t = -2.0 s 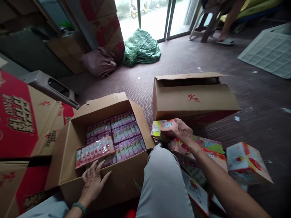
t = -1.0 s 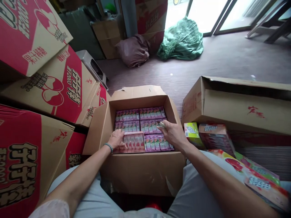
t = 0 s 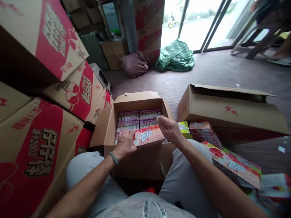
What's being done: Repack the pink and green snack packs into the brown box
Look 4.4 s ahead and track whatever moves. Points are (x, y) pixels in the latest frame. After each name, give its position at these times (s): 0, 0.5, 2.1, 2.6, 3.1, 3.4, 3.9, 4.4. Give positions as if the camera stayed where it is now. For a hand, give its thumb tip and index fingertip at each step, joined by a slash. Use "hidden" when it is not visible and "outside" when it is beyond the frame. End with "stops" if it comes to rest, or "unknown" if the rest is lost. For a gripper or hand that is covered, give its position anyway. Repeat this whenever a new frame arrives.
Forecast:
red-orange snack pack: (143, 137) (144, 140) (212, 127) hidden hidden hidden (215, 134) (215, 134)
small utility knife: hidden hidden hidden hidden (160, 118) (161, 114) (161, 112) (161, 111)
left hand: (136, 143)/(135, 129) (130, 153)/(123, 140) (126, 139)/(123, 132) (123, 123)/(120, 126) (121, 125)/(118, 128) (123, 123)/(118, 126) (122, 123)/(118, 126) unknown
right hand: (157, 121)/(156, 124) (127, 148)/(128, 148) (218, 129)/(223, 119) unknown

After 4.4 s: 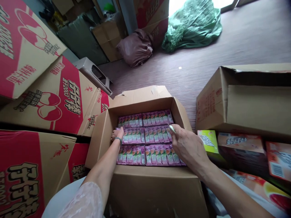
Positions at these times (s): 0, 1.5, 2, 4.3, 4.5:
pink and green snack pack: hidden (145, 176) (147, 173) outside outside
small utility knife: (173, 130) hidden hidden (188, 125) (189, 122)
right hand: (172, 131)/(172, 134) (110, 214)/(113, 208) (152, 197)/(153, 193) (188, 128)/(187, 126) (191, 126)/(186, 125)

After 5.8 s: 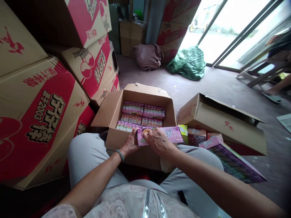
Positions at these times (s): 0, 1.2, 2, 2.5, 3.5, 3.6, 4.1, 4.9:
pink and green snack pack: (160, 136) (187, 120) (251, 172) stops
pink and green snack pack: (155, 132) (155, 132) (155, 132) (155, 134) (157, 138) (156, 139) (156, 138) (148, 134)
left hand: (145, 143)/(141, 131) (143, 135)/(138, 125) (153, 123)/(146, 122) (156, 130)/(151, 126) (145, 144)/(139, 127) (144, 143)/(138, 127) (143, 141)/(140, 128) (143, 139)/(139, 123)
right hand: (149, 137)/(147, 137) (209, 129)/(216, 118) (176, 119)/(178, 119) (177, 113)/(179, 113) (156, 136)/(154, 137) (150, 138)/(147, 138) (149, 137)/(147, 137) (161, 144)/(162, 128)

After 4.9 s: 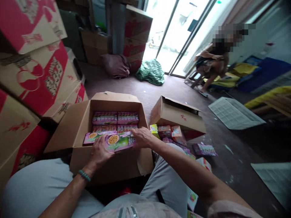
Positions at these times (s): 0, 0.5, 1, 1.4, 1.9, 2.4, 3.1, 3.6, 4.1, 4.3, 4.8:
pink and green snack pack: (121, 142) (185, 141) (190, 151) (195, 160) stops
pink and green snack pack: (98, 137) (103, 137) (101, 141) (114, 122) (128, 142) (133, 144) (131, 142) (140, 128) hidden hidden hidden
small utility knife: hidden hidden hidden (151, 115) hidden hidden hidden (149, 127) (144, 122) (142, 121) (138, 122)
left hand: (115, 149)/(109, 133) (103, 134)/(96, 127) (103, 143)/(104, 133) (115, 124)/(112, 117) (115, 154)/(116, 133) (110, 153)/(110, 141) (111, 153)/(110, 138) (112, 142)/(107, 130) (108, 120)/(104, 118) (108, 118)/(107, 112) (109, 123)/(109, 112)
right hand: (133, 148)/(132, 133) (186, 139)/(189, 137) unknown

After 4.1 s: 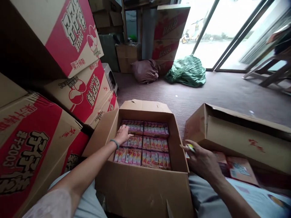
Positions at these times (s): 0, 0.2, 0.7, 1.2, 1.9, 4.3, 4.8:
pink and green snack pack: (132, 127) (133, 127) (131, 130) (131, 135) (146, 166) (227, 176) (227, 176)
pink and green snack pack: (156, 129) (156, 129) (156, 129) (156, 129) (156, 129) (156, 129) (157, 140)
small utility knife: (178, 148) (175, 144) (169, 143) (170, 136) hidden (186, 150) (184, 142)
left hand: (133, 135)/(129, 131) (134, 129)/(133, 123) (135, 134)/(135, 122) (127, 136)/(127, 130) (131, 188)/(122, 161) (147, 121)/(144, 124) unknown

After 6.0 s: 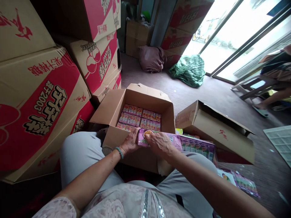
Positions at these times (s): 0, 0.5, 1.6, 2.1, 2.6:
pink and green snack pack: (160, 140) (157, 138) (222, 151) hidden hidden
left hand: (146, 144)/(143, 130) (145, 141)/(142, 127) (131, 110)/(127, 113) (132, 118)/(127, 111) (144, 120)/(141, 116)
right hand: (152, 139)/(150, 138) (180, 145)/(181, 135) unknown

